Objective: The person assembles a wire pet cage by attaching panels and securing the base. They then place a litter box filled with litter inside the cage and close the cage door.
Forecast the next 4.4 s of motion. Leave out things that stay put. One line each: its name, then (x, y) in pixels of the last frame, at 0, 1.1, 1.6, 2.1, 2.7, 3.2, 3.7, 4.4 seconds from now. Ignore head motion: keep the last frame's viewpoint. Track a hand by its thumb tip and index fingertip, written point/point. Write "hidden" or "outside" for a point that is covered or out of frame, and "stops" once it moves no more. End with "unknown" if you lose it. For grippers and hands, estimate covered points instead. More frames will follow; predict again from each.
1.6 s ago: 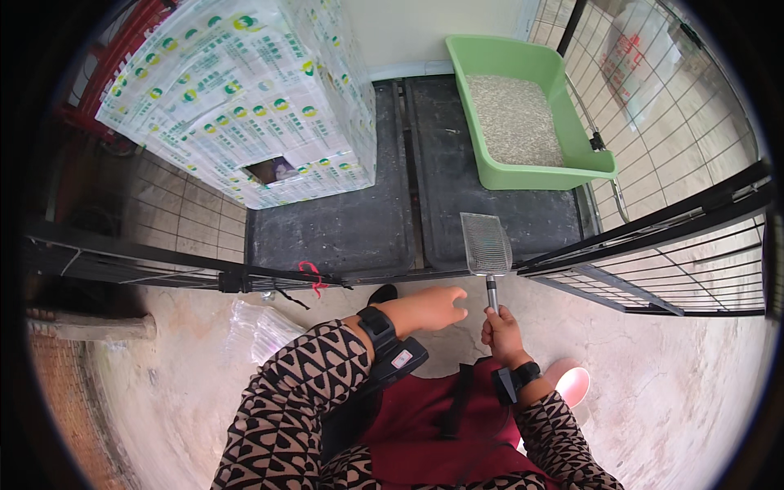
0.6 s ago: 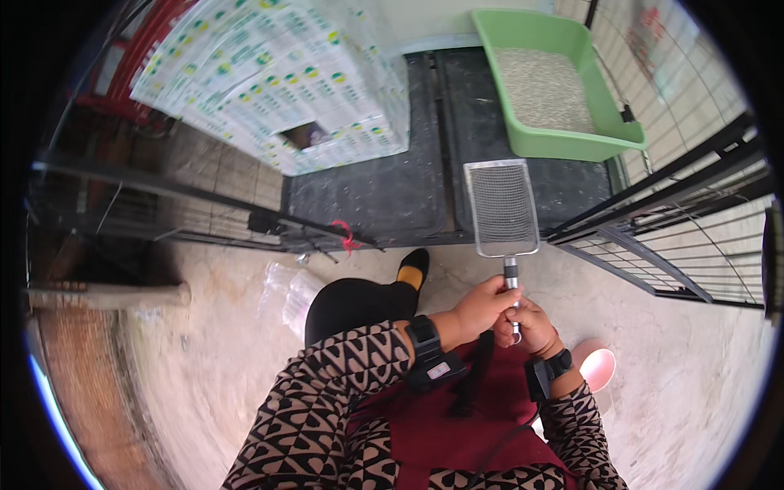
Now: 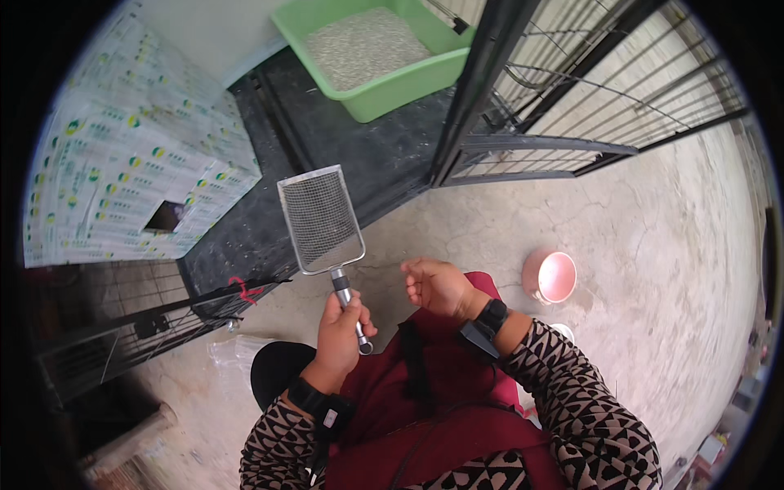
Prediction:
metal mesh litter scoop: (326, 238) (378, 349) (317, 388) (255, 352) (250, 348) (259, 343) (260, 366) outside
clear plastic air-cushion packaging: (236, 360) (236, 360) (236, 360) (236, 360) (236, 360) (286, 345) (299, 349) outside
white piece of paper: hidden (484, 337) (480, 333) (419, 377) (372, 403) (370, 409) (371, 409) hidden
left hand: (355, 297)/(358, 295) (369, 407)/(362, 410) (322, 432)/(315, 435) (267, 386)/(261, 387) (267, 374)/(268, 381) (284, 363)/(285, 365) (285, 379)/(285, 380) outside
right hand: (411, 266)/(405, 270) (465, 371)/(465, 364) (460, 351)/(475, 336) (422, 399)/(427, 387) (381, 424)/(383, 413) (385, 432)/(385, 420) (386, 434)/(383, 421) unknown

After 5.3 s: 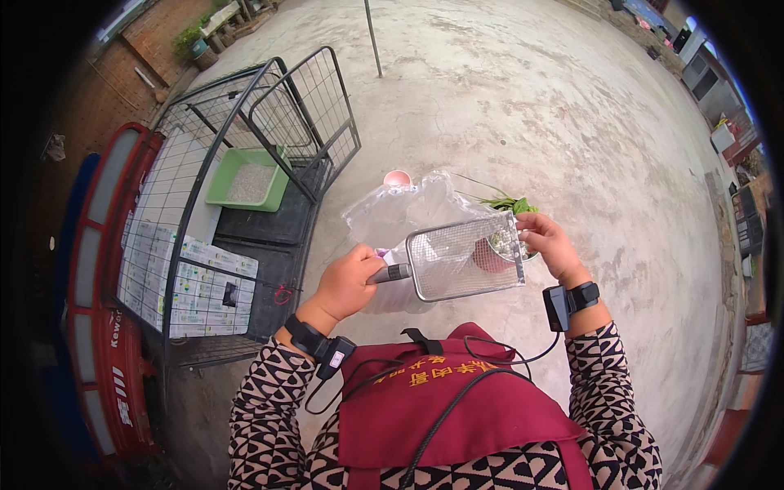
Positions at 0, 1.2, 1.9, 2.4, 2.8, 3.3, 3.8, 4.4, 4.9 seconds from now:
metal mesh litter scoop: (451, 261) (469, 178) (480, 185) (589, 154) (658, 196) (677, 150) (657, 87) (635, 76) (553, 28)
clear plastic air-cushion packaging: (410, 220) (514, 235) (557, 302) stops
white piece of paper: (508, 239) (550, 161) (550, 161) hidden hidden hidden hidden hidden hidden
left hand: (373, 276)/(383, 268) (458, 225)/(463, 226) (472, 232)/(478, 233) (572, 204)/(574, 206) (654, 237)/(651, 242) (641, 158)/(646, 169) (617, 90)/(618, 95) (630, 105)/(633, 109) (567, 61)/(567, 61)
right hand: (521, 231)/(518, 220) (532, 253)/(534, 255) (536, 255)/(534, 258) (586, 209)/(579, 208) (650, 242)/(648, 242) (672, 187)/(674, 188) (656, 118)/(655, 119) (652, 109)/(650, 108) (576, 51)/(573, 52)

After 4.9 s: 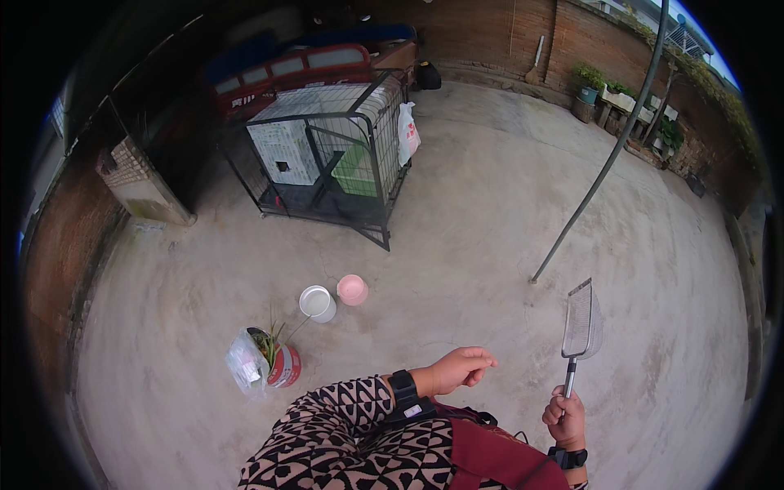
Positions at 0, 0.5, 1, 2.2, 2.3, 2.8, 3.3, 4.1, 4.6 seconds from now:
metal mesh litter scoop: (579, 330) (534, 189) (515, 132) (430, 98) (428, 103) (426, 120) (419, 114) stops
left hand: (488, 359)/(494, 363) (477, 226)/(482, 227) (478, 150)/(482, 151) (417, 111)/(413, 115) (416, 114)/(410, 118) (416, 118)/(409, 122) (412, 110)/(411, 112) (384, 97)/(376, 97) (385, 98)/(376, 103)
right hand: (561, 398)/(558, 393) (550, 226)/(544, 221) (532, 132)/(525, 137) (423, 95)/(424, 99) (419, 102)/(421, 107) (415, 124)/(418, 126) (413, 82)/(412, 84) (403, 79)/(405, 86) (403, 79)/(407, 88)

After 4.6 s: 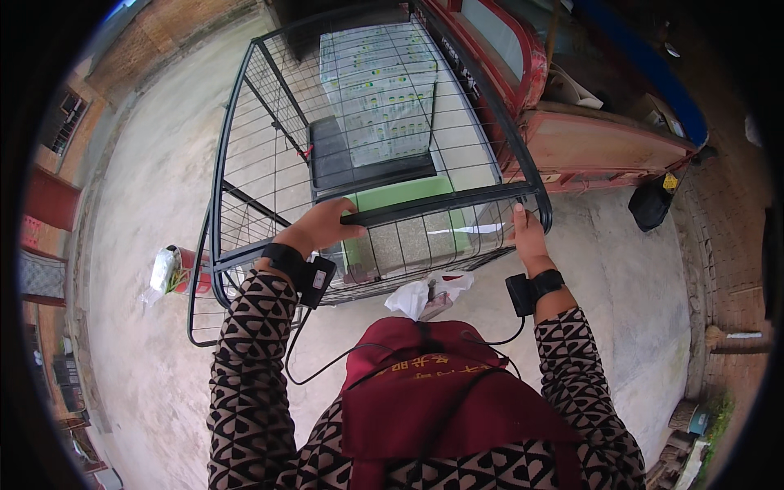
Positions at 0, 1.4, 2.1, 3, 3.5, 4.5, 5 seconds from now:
black wire cage top panel: (368, 113) (368, 113) (368, 113) (368, 113) (368, 113) (339, 128) (338, 124)
left hand: (361, 233)/(352, 215) (354, 241)/(345, 246) (321, 263)/(319, 254) (282, 282)/(276, 274) (286, 272)/(280, 263) (295, 247)/(286, 249) (310, 247)/(304, 244)
right hand: (518, 203)/(514, 220) (477, 211)/(477, 195) (397, 235)/(406, 234) (371, 212)/(385, 219) (372, 221)/(383, 224) (370, 223)/(381, 229) (377, 218)/(385, 221)

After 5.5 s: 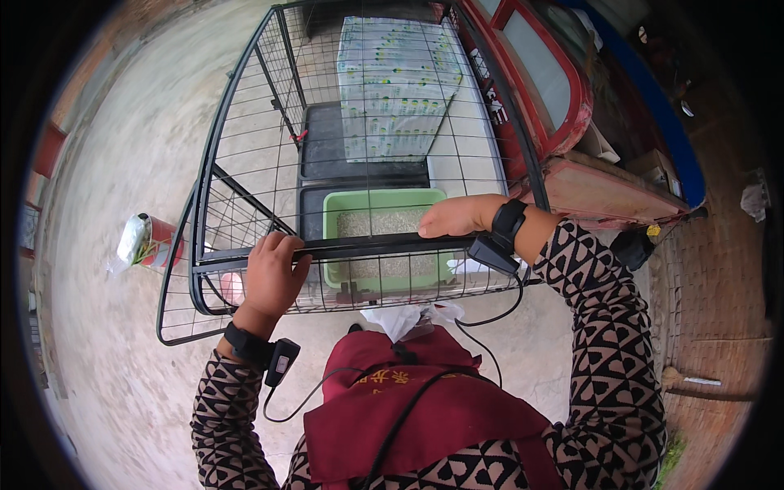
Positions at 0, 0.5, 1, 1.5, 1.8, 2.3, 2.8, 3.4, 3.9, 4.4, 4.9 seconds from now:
black wire cage top panel: (368, 122) (396, 125) (390, 124) (280, 123) (265, 124) (263, 110) (277, 96) (258, 123) (270, 98) (278, 104) (283, 115)
left hand: (307, 256)/(300, 248) (319, 241)/(300, 254) (316, 236)/(301, 251) (259, 298)/(252, 282) (195, 297)/(179, 279) (207, 265)/(207, 245) (209, 256)/(206, 236) (221, 246)/(220, 228) (205, 255)/(210, 236) (199, 254)/(209, 238) (191, 254)/(202, 246)
right hand: (421, 235)/(424, 237) (541, 204)/(533, 211) (509, 227)/(509, 228) (281, 255)/(277, 247) (226, 274)/(238, 263) (228, 270)/(237, 260) (217, 263)/(235, 252) (225, 255)/(232, 249) (211, 260)/(228, 254) stops

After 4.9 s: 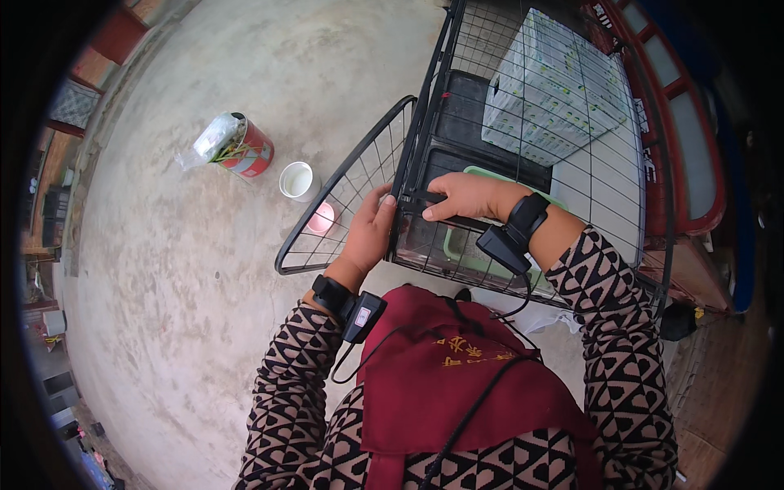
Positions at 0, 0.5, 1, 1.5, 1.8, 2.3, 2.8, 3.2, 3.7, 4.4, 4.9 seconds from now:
black wire cage top panel: (545, 110) (547, 114) (554, 124) (554, 124) (563, 136) (570, 132) (568, 131) (565, 132) (562, 127) (559, 113) (590, 119)
left hand: (392, 200)/(396, 190) (392, 196)/(396, 189) (392, 195)/(395, 184) (390, 193)/(385, 178) (395, 193)/(378, 166) (529, 239)/(531, 230) (530, 244)/(531, 235) (527, 249)/(528, 237) (529, 248)/(526, 239) (540, 248)/(540, 235) (552, 242)/(545, 233)
right hand: (428, 217)/(433, 211) (430, 214)/(430, 204) (574, 216)/(566, 212) (587, 273)/(582, 276) (605, 263)/(605, 252) (562, 258)/(561, 251) (564, 263)/(561, 246) (565, 263)/(561, 247) (558, 246)/(558, 244) (578, 239)/(582, 234) (605, 235)/(603, 225)

